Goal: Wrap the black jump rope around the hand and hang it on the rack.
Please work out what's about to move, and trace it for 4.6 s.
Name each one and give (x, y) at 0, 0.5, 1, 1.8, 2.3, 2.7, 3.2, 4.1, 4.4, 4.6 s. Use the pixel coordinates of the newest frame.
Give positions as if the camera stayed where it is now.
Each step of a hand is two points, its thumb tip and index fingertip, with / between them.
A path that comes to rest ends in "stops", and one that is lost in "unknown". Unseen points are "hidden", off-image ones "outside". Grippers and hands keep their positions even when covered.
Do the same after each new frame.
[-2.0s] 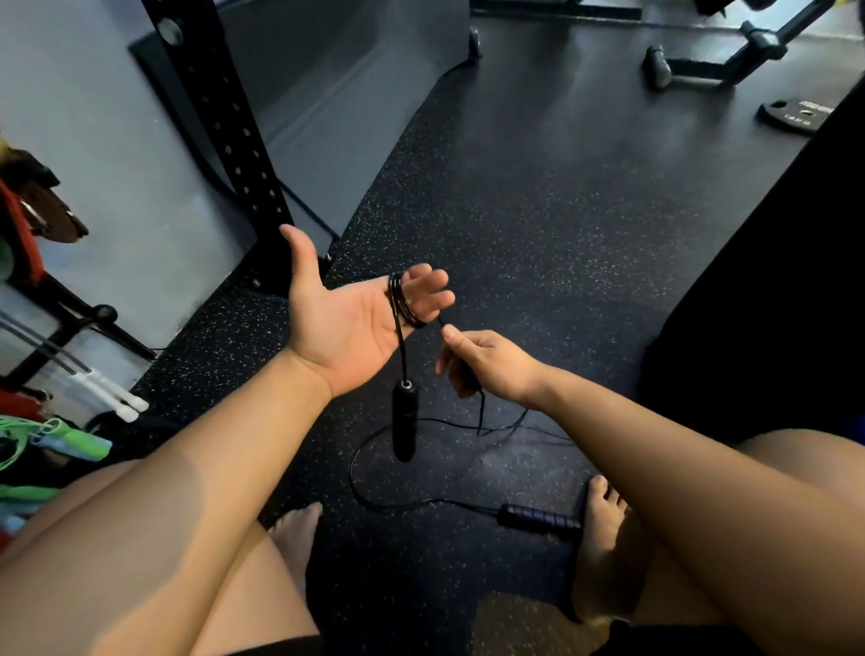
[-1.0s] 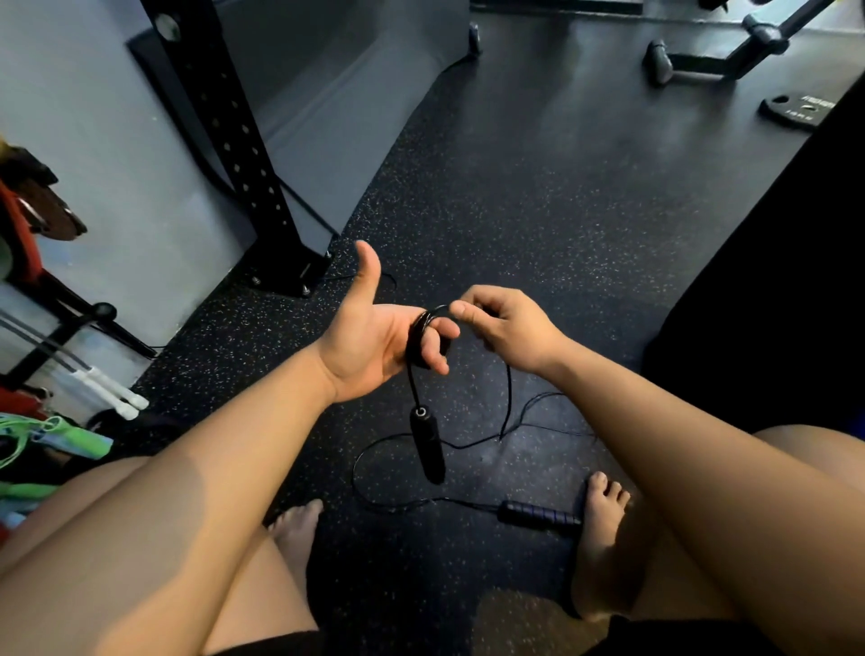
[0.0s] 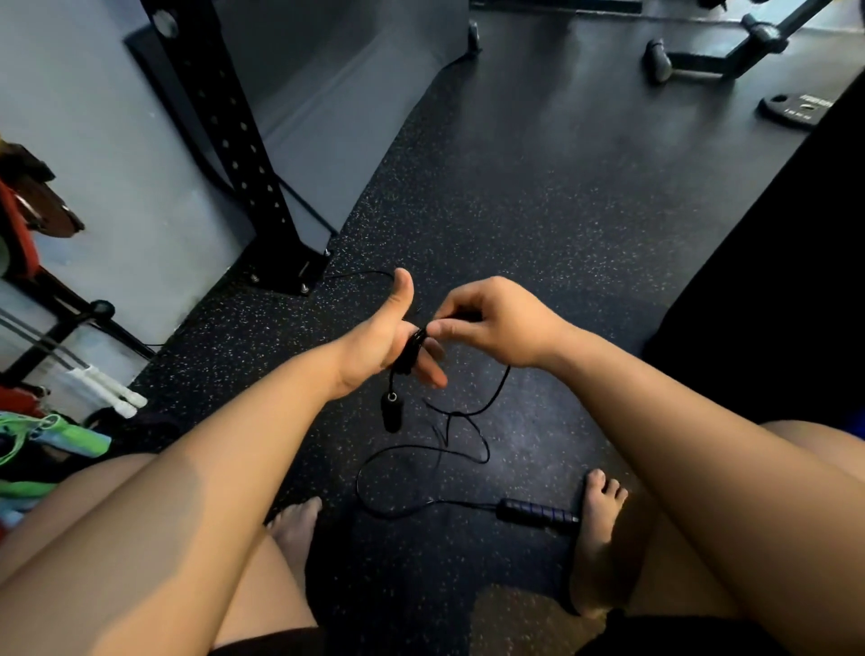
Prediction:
black jump rope: (408, 353) (413, 332) (367, 293) (406, 322) (366, 302) (406, 363) (384, 295) (413, 353) (414, 323) (403, 305)
left hand: (398, 270)/(447, 378) (340, 227)/(445, 321) (305, 229)/(388, 255) (330, 226)/(431, 320) (343, 231)/(414, 289) (411, 274)/(433, 396) (284, 210)/(412, 271) (407, 267)/(432, 374) (365, 232)/(438, 332) (320, 222)/(432, 289)
right hand: (432, 327)/(440, 331) (448, 312)/(449, 347) (418, 372)/(420, 392) (450, 325)/(455, 358) (416, 353)/(422, 372) (437, 333)/(458, 339) (449, 344)/(455, 368) (442, 317)/(461, 329) (453, 320)/(459, 349) (436, 349)/(442, 379)

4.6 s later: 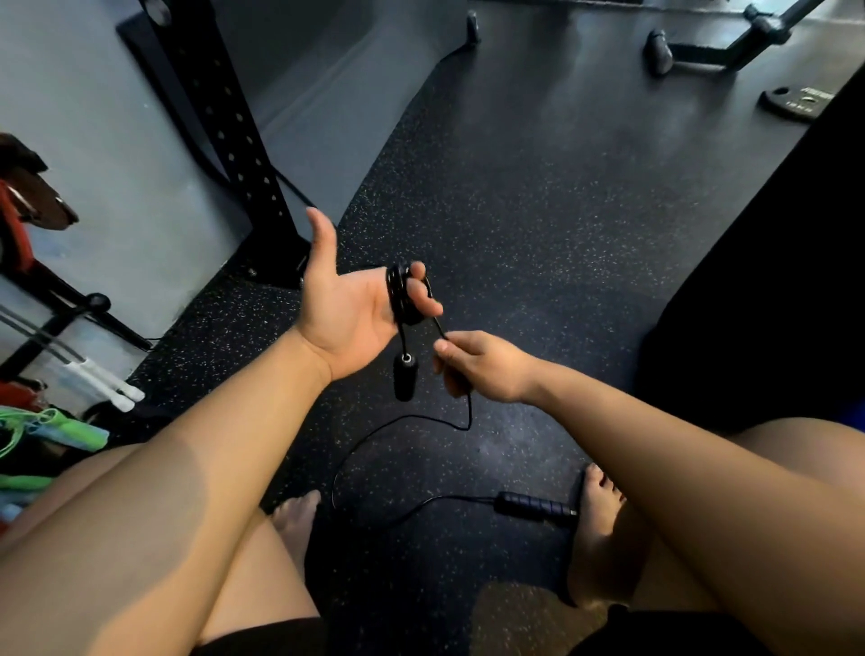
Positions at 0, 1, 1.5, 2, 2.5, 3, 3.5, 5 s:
black jump rope: (401, 298) (421, 344) (402, 294) (382, 298) (425, 352) (388, 277) (408, 344) (467, 279)
left hand: (316, 213)/(430, 281) (401, 243)/(446, 365) (302, 202)/(427, 274) (350, 220)/(413, 283) (421, 253)/(441, 373) (299, 206)/(414, 256) (416, 255)/(441, 359) (459, 197)/(502, 302)
right hand: (434, 342)/(441, 373) (449, 307)/(475, 308) (436, 306)/(435, 340) (409, 347)/(412, 368) (445, 318)/(461, 319) (439, 337)/(434, 366) (431, 329)/(444, 325) (483, 281)/(495, 294)

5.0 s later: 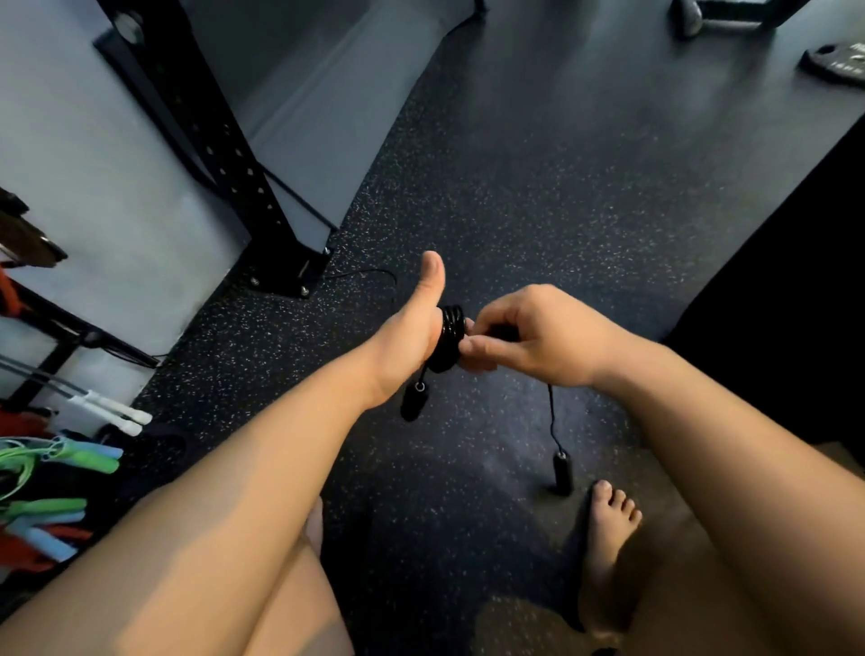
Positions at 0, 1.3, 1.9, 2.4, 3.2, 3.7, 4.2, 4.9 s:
black jump rope: (447, 339) (383, 277) (409, 383) (425, 351) (404, 349) (407, 402) (399, 410) (389, 372)
left hand: (433, 256)/(490, 354) (288, 220)/(405, 246) (431, 290)/(434, 414) (353, 242)/(419, 369) (398, 273)/(440, 337) (415, 297)/(430, 429) (393, 280)/(404, 377) (370, 365)/(382, 336)
right hand: (464, 344)/(478, 355) (440, 375)/(435, 389) (444, 362)/(459, 356) (465, 351)/(451, 374) (422, 380)/(408, 374) (425, 397)/(419, 363) (396, 383)/(415, 363) (401, 352)/(404, 344)

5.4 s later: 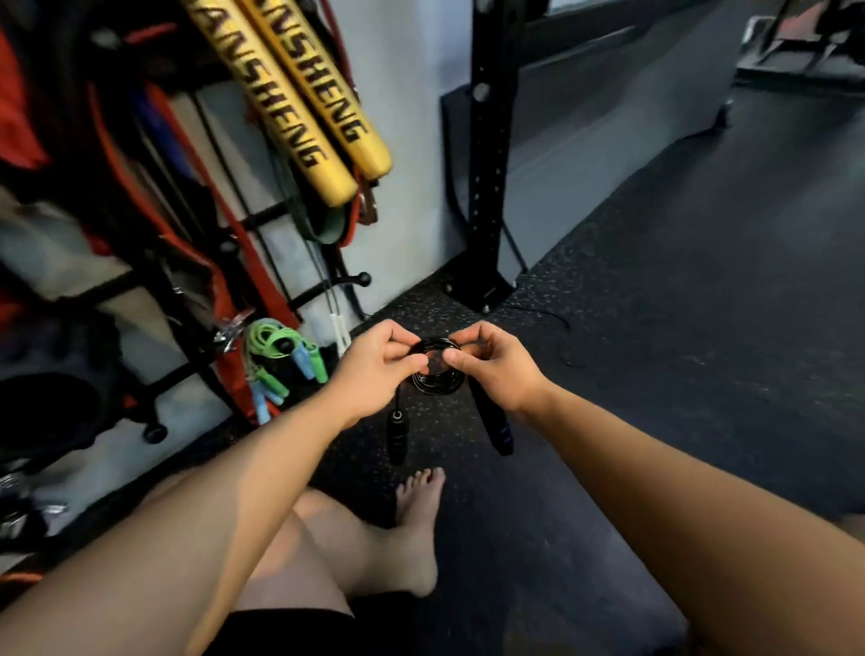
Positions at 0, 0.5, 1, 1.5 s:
black jump rope: (437, 368) (313, 372) (287, 348) (282, 345)
left hand: (421, 363)/(415, 349) (304, 371)/(296, 362) (279, 349)/(273, 339) (266, 342)/(264, 335)
right hand: (444, 356)/(451, 348) (317, 365)/(320, 355) (294, 341)/(297, 337) (290, 334)/(289, 335)

